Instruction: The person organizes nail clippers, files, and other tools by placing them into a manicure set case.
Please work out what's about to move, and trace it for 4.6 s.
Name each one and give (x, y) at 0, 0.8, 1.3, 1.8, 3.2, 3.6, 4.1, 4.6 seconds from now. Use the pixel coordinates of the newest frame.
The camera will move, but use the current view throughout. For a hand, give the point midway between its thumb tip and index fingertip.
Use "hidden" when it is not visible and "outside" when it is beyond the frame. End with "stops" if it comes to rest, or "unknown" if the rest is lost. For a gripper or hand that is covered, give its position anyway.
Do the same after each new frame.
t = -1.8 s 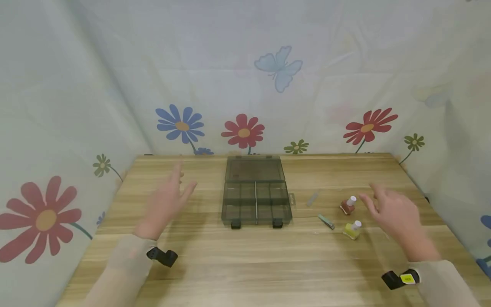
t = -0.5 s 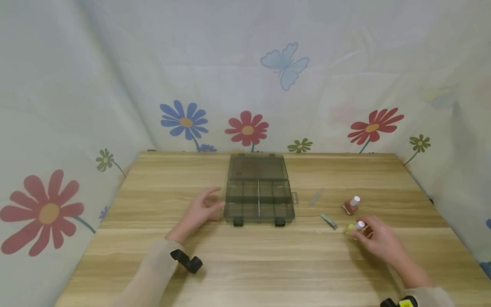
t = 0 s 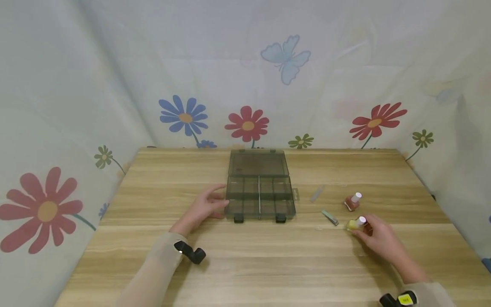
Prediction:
yellow nail polish bottle: (356, 224) (358, 219) (352, 207) (341, 198) (311, 183) (300, 179) (290, 178) (284, 183)
right hand: (348, 227) (348, 220) (342, 207) (333, 200) (304, 184) (294, 180) (284, 179) (278, 185)

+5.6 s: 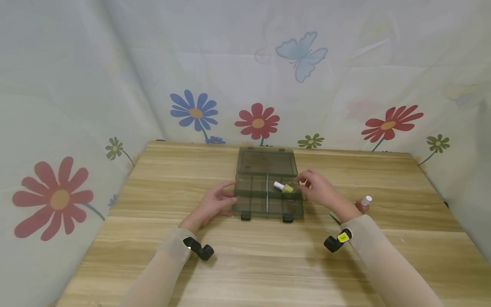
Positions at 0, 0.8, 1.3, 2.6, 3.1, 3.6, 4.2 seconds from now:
red nail polish bottle: (364, 204) (364, 204) hidden (363, 204) (363, 203) (361, 201) (353, 193)
right hand: (291, 183) (311, 184) (325, 191) (359, 206) (356, 205) (351, 203) (346, 196)

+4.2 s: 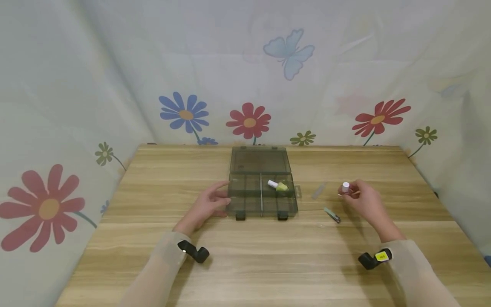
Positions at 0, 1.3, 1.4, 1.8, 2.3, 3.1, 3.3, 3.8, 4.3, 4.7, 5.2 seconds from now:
red nail polish bottle: (345, 188) (312, 175) (310, 174) (299, 174) (289, 173) (281, 177) (280, 180) stops
right hand: (339, 191) (307, 179) (304, 178) (294, 177) (285, 177) (278, 180) (277, 179) (280, 177) (292, 174) (302, 179) (313, 191)

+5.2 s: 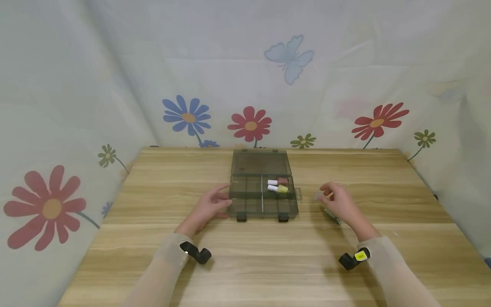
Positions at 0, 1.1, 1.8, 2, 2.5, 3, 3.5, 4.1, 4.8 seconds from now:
metal nail clippers: (333, 217) (331, 215) (331, 214) (330, 212) (325, 203) (316, 195) (304, 188) (286, 182) (267, 181)
right hand: (313, 192) (324, 214) (327, 214) (327, 212) (324, 203) (314, 195) (302, 188) (284, 183) (265, 181)

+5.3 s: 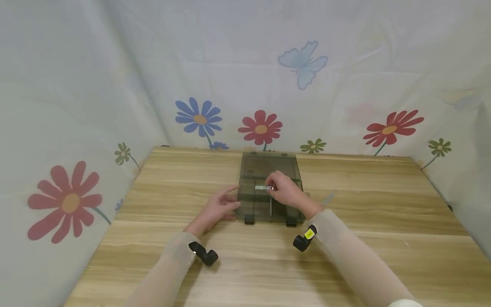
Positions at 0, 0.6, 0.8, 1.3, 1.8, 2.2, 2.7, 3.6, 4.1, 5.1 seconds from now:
right hand: (261, 187) (253, 189) (254, 188) (269, 187) (284, 190) (295, 188) (310, 188) (321, 195) (320, 199) (321, 201)

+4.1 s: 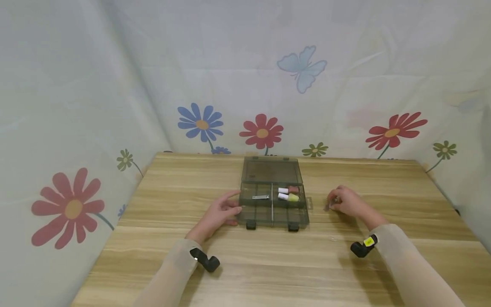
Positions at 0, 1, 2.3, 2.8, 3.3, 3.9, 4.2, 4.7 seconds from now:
flat silver nail file: (331, 203) (329, 202) (325, 195) (310, 190) (293, 192) (272, 192) (259, 197) (249, 210)
right hand: (323, 202) (324, 205) (317, 193) (304, 190) (288, 191) (265, 193) (254, 198) (245, 208)

